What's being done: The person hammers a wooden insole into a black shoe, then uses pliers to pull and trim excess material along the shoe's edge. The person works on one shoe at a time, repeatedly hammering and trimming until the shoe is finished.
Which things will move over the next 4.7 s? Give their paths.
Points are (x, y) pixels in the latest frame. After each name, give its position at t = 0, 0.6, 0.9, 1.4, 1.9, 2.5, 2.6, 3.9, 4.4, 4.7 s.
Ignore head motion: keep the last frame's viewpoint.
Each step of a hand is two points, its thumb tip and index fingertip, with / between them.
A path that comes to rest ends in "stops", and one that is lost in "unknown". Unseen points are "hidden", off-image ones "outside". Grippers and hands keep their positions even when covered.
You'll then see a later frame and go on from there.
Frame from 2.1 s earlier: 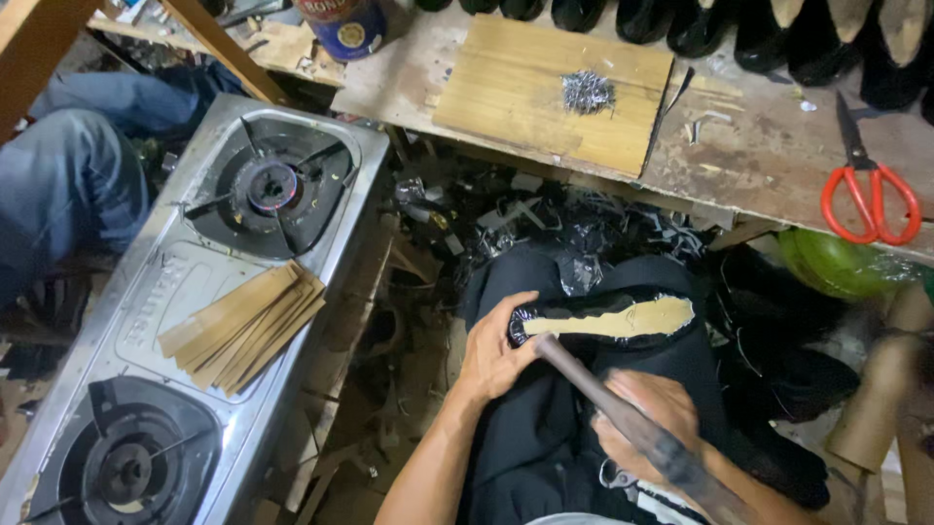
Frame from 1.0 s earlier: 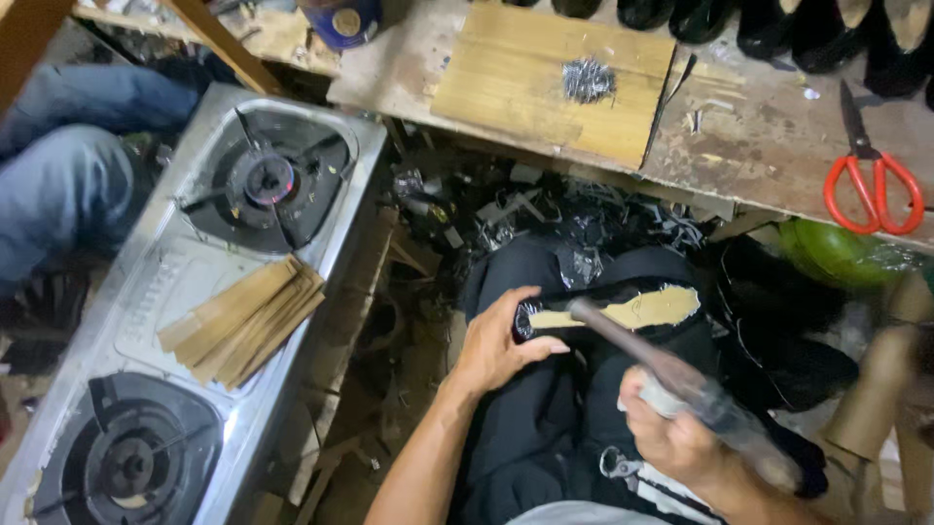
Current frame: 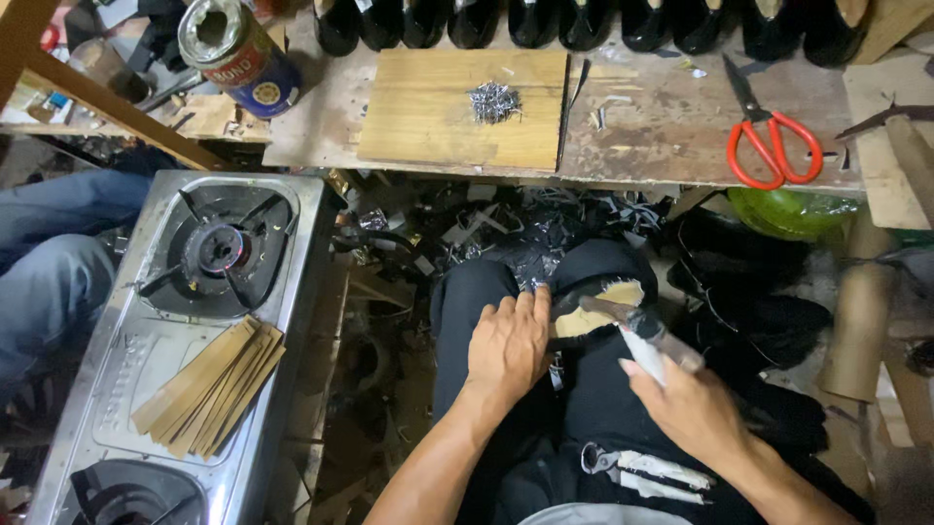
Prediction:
hammer with white-wrapped handle: (647, 354) (803, 334) (672, 339) (692, 321) (742, 335) (633, 452) (616, 478) (680, 410) (672, 165) (673, 154)
black shoe on wooden last: (581, 316) (578, 316) (574, 318) (577, 314) (556, 275) (511, 280) (486, 286) (501, 264) (499, 301) (511, 303)
left hand: (539, 341)/(541, 282) (537, 343)/(535, 286) (534, 340)/(536, 286) (537, 354)/(539, 286) (549, 344)/(528, 276) (484, 278)/(528, 273) (452, 268)/(511, 264) (450, 273)/(531, 267) (439, 305)/(526, 293) (458, 304)/(533, 311)
right hand: (640, 362)/(644, 358) (750, 349)/(745, 326) (666, 356)/(676, 342) (681, 348)/(688, 346) (710, 352)/(714, 334) (607, 445)/(615, 408) (598, 480)/(605, 437) (640, 411)/(659, 386) (672, 190)/(680, 142) (672, 177)/(672, 132)

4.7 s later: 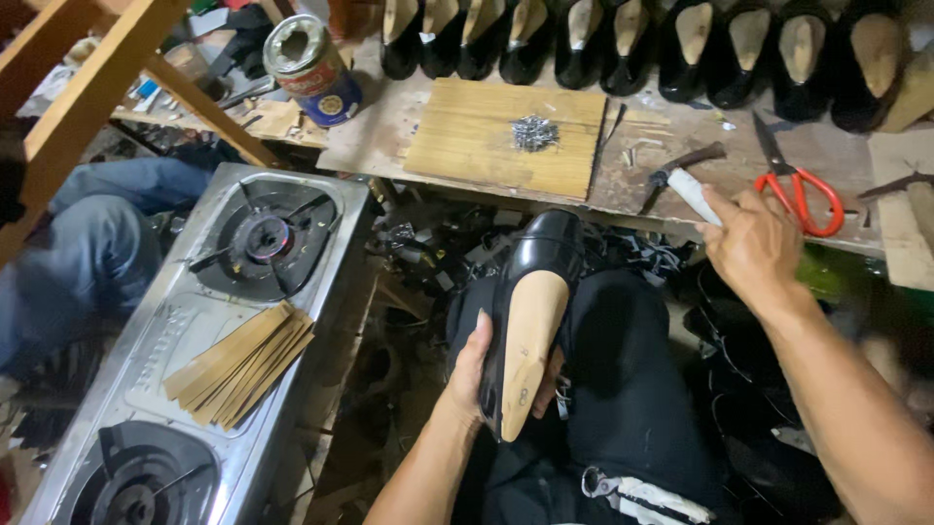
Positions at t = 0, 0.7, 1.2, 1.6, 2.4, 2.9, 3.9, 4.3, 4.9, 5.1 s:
black shoe on wooden last: (528, 321) (568, 356) (575, 324) (577, 333) (568, 336) (567, 334) (560, 337) (557, 336) (555, 332) (538, 300)
tan insole strip: hidden hidden hidden hidden (255, 339) (258, 338) (193, 293) (270, 209) (623, 301) (636, 290)
left hand: (477, 315)/(548, 331) (557, 350)/(551, 326) (539, 360)/(529, 316) (524, 339)/(514, 302) (231, 374)/(227, 369) (218, 383)/(226, 366) (185, 315)/(187, 300) (264, 237)/(256, 212) (522, 383)/(523, 341) (521, 367)/(529, 320)
right hand: (695, 220)/(699, 178) (662, 303)/(661, 286) (647, 317)/(649, 302) (619, 330)/(616, 310) (626, 323)/(625, 311) (626, 321)/(625, 309) (616, 324)/(615, 306) (614, 324)/(612, 306) (689, 310)/(687, 302) (714, 304)/(703, 300)

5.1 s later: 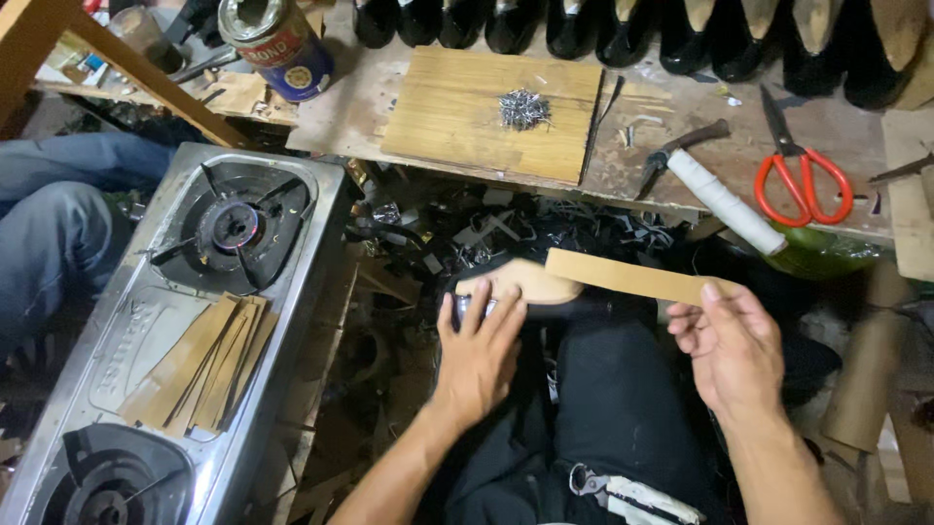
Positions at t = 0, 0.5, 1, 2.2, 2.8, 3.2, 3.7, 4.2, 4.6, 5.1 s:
hammer with white-wrapped handle: (715, 194) (715, 194) (715, 194) (690, 234) (684, 349) (719, 362) (636, 364) (680, 455) (633, 281) (724, 186)
black shoe on wooden last: (528, 289) (559, 319) (551, 327) (559, 319) (550, 319) stops
tan insole strip: (630, 279) (615, 290) (559, 319) (564, 315) (551, 315) (552, 313) (543, 313) (555, 315) stops
left hand: (511, 358)/(519, 310) (486, 310)/(486, 290) (480, 302)/(493, 290) (499, 314)/(493, 295) (495, 312)/(490, 294) (489, 309)/(485, 293) (492, 310)/(487, 293) (458, 297)/(489, 295) (492, 304)/(496, 298) (485, 311)/(488, 302)
right hand: (711, 293)/(699, 289) (679, 300)/(674, 286) (613, 320)/(608, 308) (687, 259)/(701, 226) (686, 375)/(698, 337) (720, 380)/(740, 338) (626, 389)/(628, 377) (612, 422)/(613, 405) (636, 312)/(647, 280) (708, 226)/(719, 197)

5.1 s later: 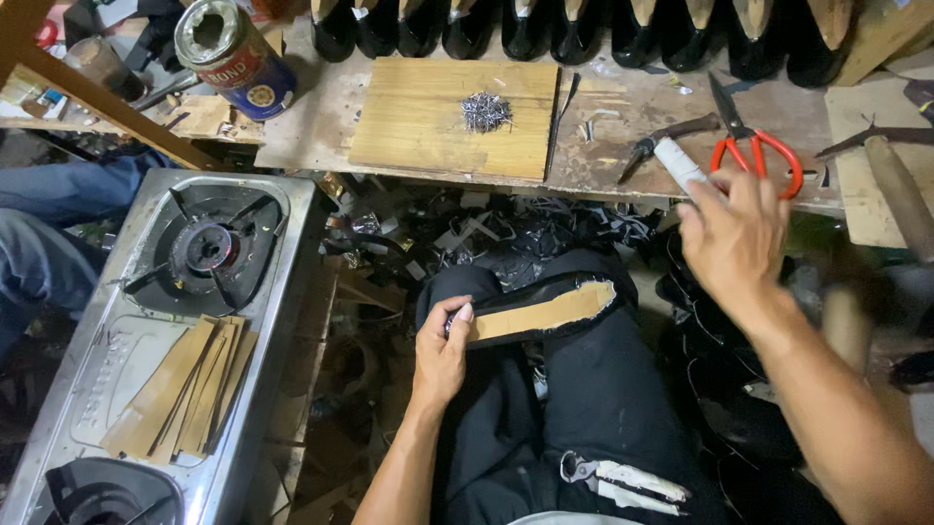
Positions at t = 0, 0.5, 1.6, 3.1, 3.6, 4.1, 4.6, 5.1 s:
black shoe on wooden last: (533, 314) (534, 315) (546, 394) outside outside outside outside hidden
wooden shoe last: hidden hidden hidden outside outside outside (393, 205) (417, 214)
left hand: (467, 311)/(470, 302) (465, 308)/(469, 302) (512, 421)/(510, 381) outside unknown
right hand: (673, 210)/(680, 181) (602, 275)/(594, 258) (607, 342)/(600, 325) (529, 272)/(524, 265) (526, 273)/(521, 266) (527, 277)/(522, 268) (515, 300)/(515, 272) (463, 243)/(467, 215)

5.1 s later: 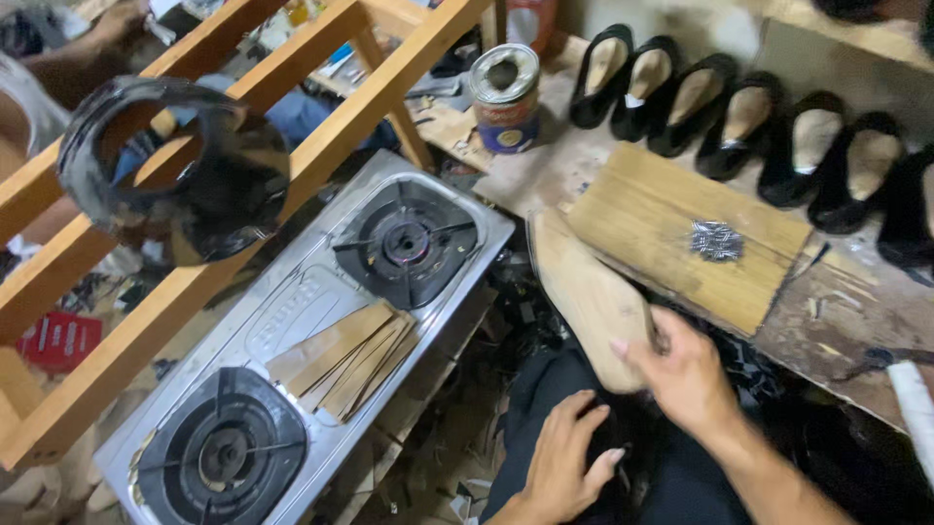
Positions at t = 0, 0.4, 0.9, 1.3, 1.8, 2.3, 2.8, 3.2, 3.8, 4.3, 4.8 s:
wooden shoe last: (591, 299) (389, 232) (409, 231) (535, 330) (632, 442) (635, 444) (639, 447) (631, 436) (663, 466) (644, 459) (634, 451)
glossy black shoe upper: (175, 171) (175, 171) (175, 171) (175, 171) (205, 175) (433, 236) (449, 278) (591, 388) (639, 475) (637, 456) (631, 452)
left hand: (618, 457)/(602, 412) (622, 438)/(622, 422) (614, 435)/(618, 418) (573, 429)/(576, 417) (214, 254)/(203, 261) (445, 353)/(436, 341) (469, 331)/(455, 323) (621, 482)/(634, 454) (530, 443)/(536, 406) (534, 413)/(535, 416) (536, 413)/(529, 415)
right hand: (618, 344)/(630, 316) (415, 238)/(412, 206) (444, 228)/(429, 207) (586, 344)/(577, 310) (690, 469)/(695, 425) (694, 478)/(696, 443) (689, 482)/(697, 443) (637, 481)/(649, 429) outside/(739, 482) (724, 509)/(728, 467) (716, 497)/(720, 464)

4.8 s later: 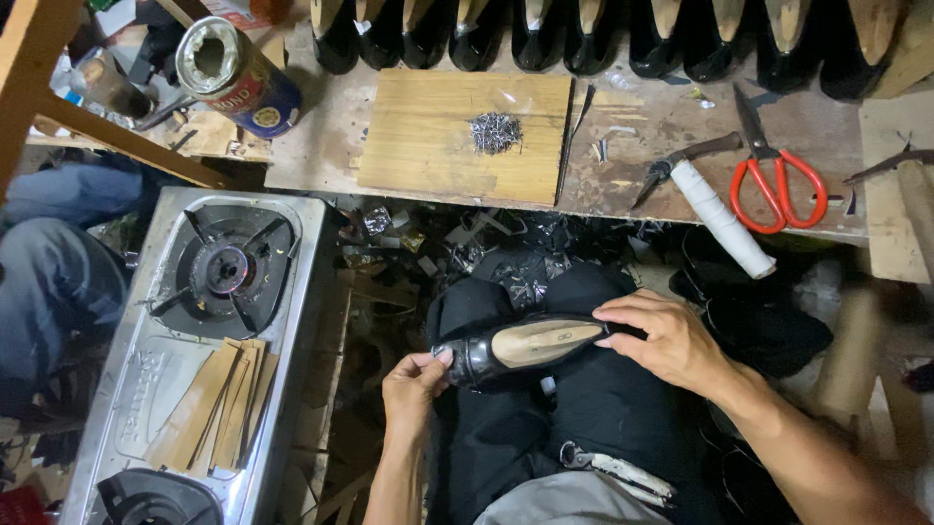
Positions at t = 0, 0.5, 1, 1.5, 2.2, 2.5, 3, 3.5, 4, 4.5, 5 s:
wooden shoe last: (537, 343) (538, 342) (539, 343) (532, 370) (544, 386) (537, 388) (531, 385) (543, 376) (575, 320) (556, 335) (536, 413)
glossy black shoe upper: (514, 350) (516, 347) (513, 348) (519, 360) (527, 370) (522, 372) (510, 372) (517, 366) (551, 338) (549, 370) (525, 418)
left hand: (449, 353)/(446, 358) (448, 350)/(446, 356) (443, 350)/(441, 359) (430, 376)/(429, 384) (446, 383)/(445, 391) (437, 383)/(439, 390) (426, 382)/(426, 388) (432, 378)/(431, 384) (481, 364)/(481, 371) (517, 391)/(498, 345) (531, 405)/(533, 368)
right hand: (607, 346)/(602, 317) (610, 342)/(606, 317) (611, 347)/(606, 322) (610, 375)/(599, 333) (616, 384)/(616, 353) (614, 393)/(611, 359) (620, 398)/(599, 369) (625, 381)/(616, 348) (535, 405)/(528, 377) (561, 375)/(560, 339) (551, 402)/(542, 374)

